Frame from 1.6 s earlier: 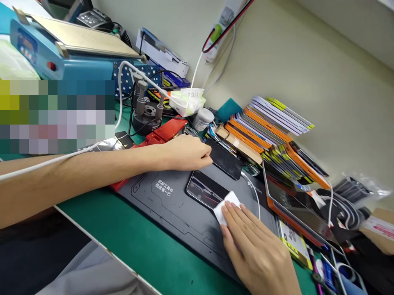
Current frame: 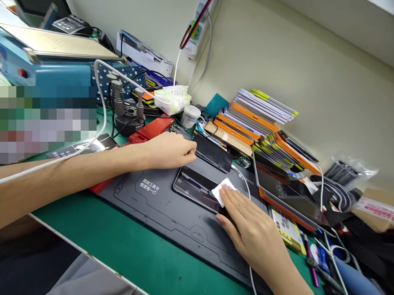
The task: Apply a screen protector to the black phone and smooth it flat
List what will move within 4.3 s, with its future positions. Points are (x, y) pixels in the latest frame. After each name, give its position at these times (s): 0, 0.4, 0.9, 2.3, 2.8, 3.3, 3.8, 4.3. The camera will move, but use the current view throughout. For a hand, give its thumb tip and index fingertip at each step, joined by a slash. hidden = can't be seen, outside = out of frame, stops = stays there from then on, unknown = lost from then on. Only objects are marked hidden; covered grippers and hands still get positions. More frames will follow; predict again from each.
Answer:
white cleaning wipe: (223, 191) (219, 186) (216, 181) (215, 192) (216, 195) (213, 195) (219, 191) (214, 189)
right hand: (221, 211)/(220, 191) (216, 219)/(216, 187) (208, 211)/(212, 183) (202, 213)/(204, 190) (213, 212)/(207, 194) (215, 212)/(208, 193) (220, 204)/(214, 188) (213, 210)/(208, 189)

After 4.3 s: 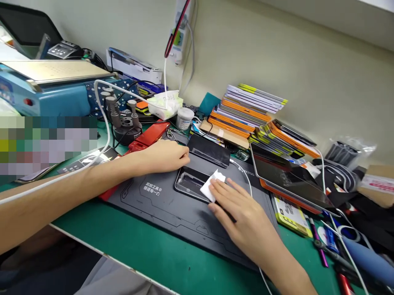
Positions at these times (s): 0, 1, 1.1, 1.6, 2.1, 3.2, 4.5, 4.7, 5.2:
white cleaning wipe: (213, 185) (183, 176) (189, 187) (184, 173) (222, 191) (223, 194) (220, 191) (216, 185) (210, 196)
right hand: (214, 205)/(207, 186) (181, 210)/(179, 180) (191, 217)/(185, 187) (181, 203)/(180, 177) (232, 217)/(223, 190) (231, 208)/(217, 195) (223, 208)/(215, 190) (216, 204)/(209, 187) (208, 214)/(205, 193)

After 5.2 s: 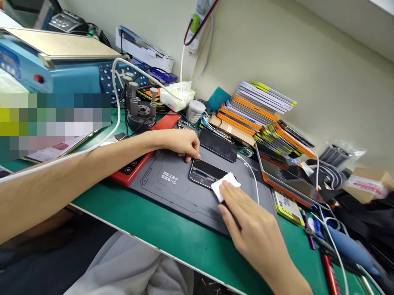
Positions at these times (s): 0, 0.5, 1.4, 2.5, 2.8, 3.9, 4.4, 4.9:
white cleaning wipe: (225, 186) (217, 185) (200, 173) (208, 165) (212, 173) (233, 180) (231, 179) (228, 175)
left hand: (200, 158)/(191, 158) (200, 158)/(192, 158) (206, 140)/(194, 156) (203, 141)/(189, 152) (202, 144)/(187, 153) (204, 144)/(189, 156) (205, 143)/(190, 156) (204, 155)/(193, 155)
right hand: (223, 202)/(220, 183) (212, 201)/(211, 180) (193, 189)/(192, 168) (201, 189)/(202, 169) (206, 194)/(207, 174) (227, 200)/(228, 181) (227, 200)/(229, 178) (231, 197)/(226, 174)

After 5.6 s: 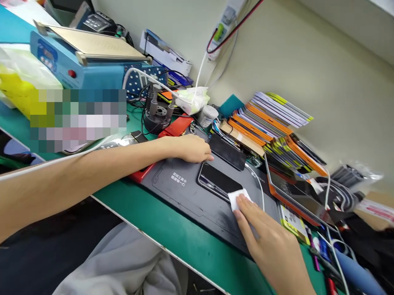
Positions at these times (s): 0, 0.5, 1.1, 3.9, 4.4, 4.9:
white cleaning wipe: (239, 199) (237, 191) (213, 174) hidden hidden hidden
left hand: (213, 158)/(202, 160) (212, 157)/(198, 162) (217, 148)/(205, 157) (216, 140)/(234, 143) (219, 141)/(232, 149) (220, 139)/(240, 142)
right hand: (239, 210)/(236, 195) (232, 207)/(233, 190) (203, 199)/(208, 173) unknown

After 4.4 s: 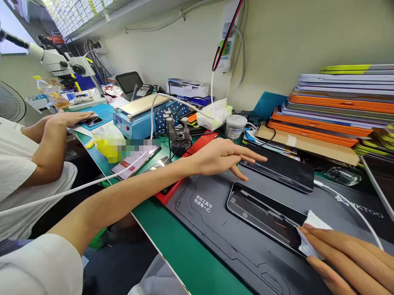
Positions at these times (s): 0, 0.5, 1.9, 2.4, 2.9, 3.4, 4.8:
white cleaning wipe: hidden hidden (310, 246) (332, 234) (345, 246) (349, 249) (349, 252)
left hand: (241, 157)/(266, 164) (238, 156)/(267, 154) (248, 186)/(226, 171) (250, 211)/(258, 203) (244, 223)/(262, 209) stops

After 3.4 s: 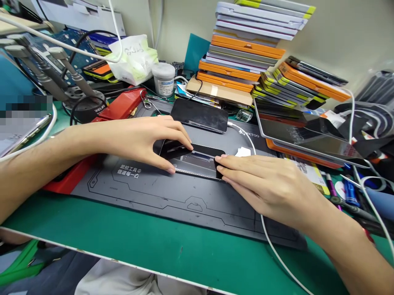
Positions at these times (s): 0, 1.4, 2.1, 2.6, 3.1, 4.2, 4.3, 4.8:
right hand: (230, 177)/(219, 175) (230, 178)/(220, 172) (233, 180)/(222, 173) (234, 178)/(223, 173) (239, 180)/(225, 179) (241, 178)/(225, 174) (237, 175)/(224, 167) (225, 177)/(226, 137)

